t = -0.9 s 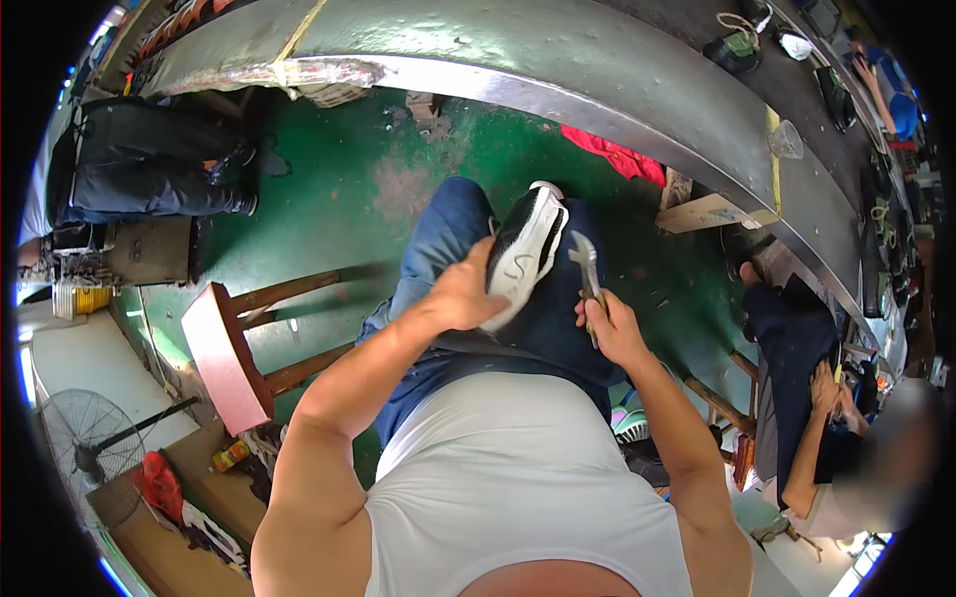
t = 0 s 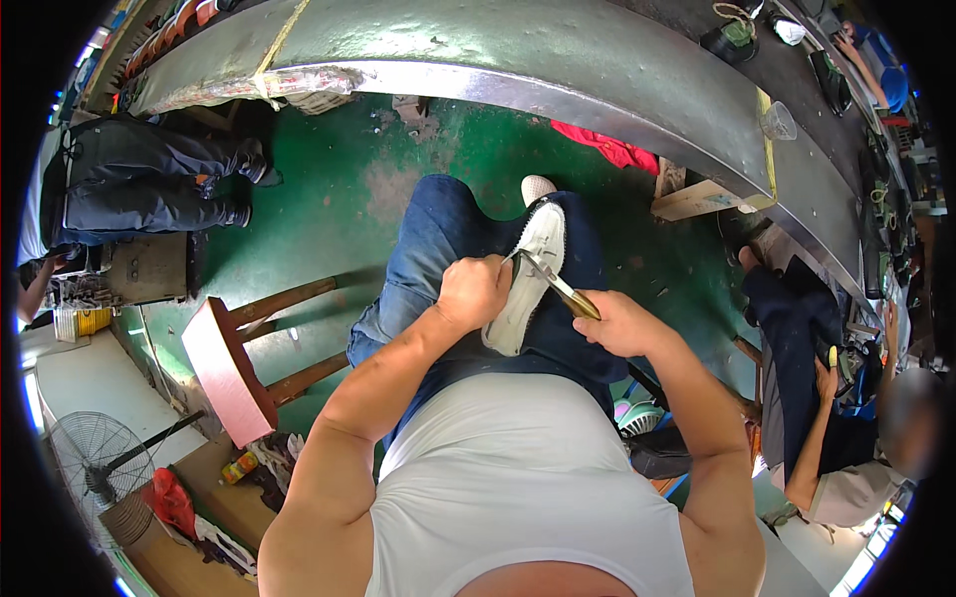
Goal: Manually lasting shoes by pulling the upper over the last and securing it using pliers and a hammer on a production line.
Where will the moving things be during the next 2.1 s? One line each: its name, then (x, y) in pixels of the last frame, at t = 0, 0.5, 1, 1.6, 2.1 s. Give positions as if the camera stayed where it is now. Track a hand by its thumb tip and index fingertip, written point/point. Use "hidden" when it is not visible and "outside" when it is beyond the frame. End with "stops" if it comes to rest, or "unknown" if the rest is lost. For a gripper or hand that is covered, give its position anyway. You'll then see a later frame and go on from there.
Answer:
metal lasting pliers: (559, 287) (564, 279) (558, 265) (558, 286) (592, 279)
left hand: (508, 264)/(498, 274) (513, 271)/(499, 283) (506, 241)/(532, 252) (526, 238)/(524, 237) (550, 244)/(526, 238)
right hand: (576, 324)/(575, 320) (581, 314)/(578, 310) (572, 288)/(586, 286) (547, 310)/(547, 320) (603, 299)/(599, 306)

